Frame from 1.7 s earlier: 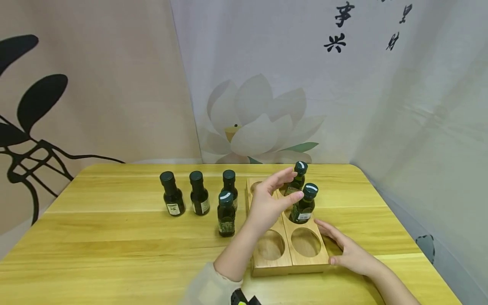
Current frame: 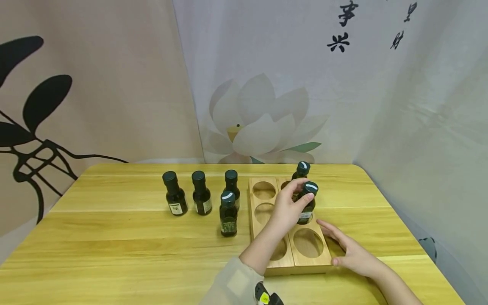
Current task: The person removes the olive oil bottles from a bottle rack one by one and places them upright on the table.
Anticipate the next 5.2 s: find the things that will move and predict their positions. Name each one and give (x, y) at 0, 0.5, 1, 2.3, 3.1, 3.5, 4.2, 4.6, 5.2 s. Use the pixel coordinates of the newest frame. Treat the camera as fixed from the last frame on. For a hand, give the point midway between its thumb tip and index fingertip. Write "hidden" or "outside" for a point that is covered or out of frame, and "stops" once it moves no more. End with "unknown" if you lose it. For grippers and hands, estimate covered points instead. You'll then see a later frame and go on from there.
dark green olive oil bottle: (307, 205) (306, 198) (296, 190) (213, 165) (197, 192) (196, 205) (197, 215) (197, 220) (196, 219)
left hand: (307, 186) (307, 176) (297, 164) (207, 134) (189, 165) (189, 179) (191, 193) (190, 199) (185, 188)

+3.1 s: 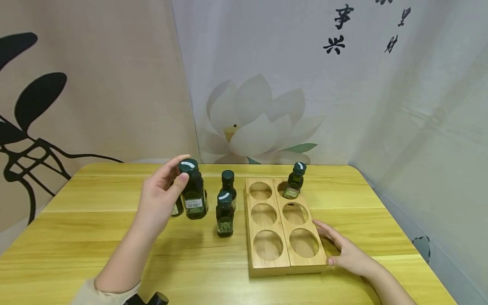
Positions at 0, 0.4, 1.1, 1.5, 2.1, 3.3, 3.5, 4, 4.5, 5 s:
dark green olive oil bottle: (193, 191) (192, 204) (194, 215) stops
left hand: (185, 164) (185, 179) (187, 193) (186, 199) (181, 188) (274, 163) (282, 154) (295, 152) (295, 163) (297, 166)

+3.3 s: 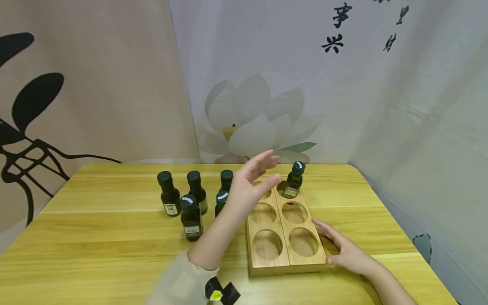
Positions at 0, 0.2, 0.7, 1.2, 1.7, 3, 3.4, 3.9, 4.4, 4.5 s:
dark green olive oil bottle: (294, 181) (294, 181) (294, 181) (294, 181) (296, 181) (296, 164) (291, 167) (257, 163) (217, 165) (210, 167)
left hand: (272, 162) (280, 154) (293, 151) (294, 162) (296, 166) (300, 141) (296, 140) (259, 135) (215, 136) (208, 138)

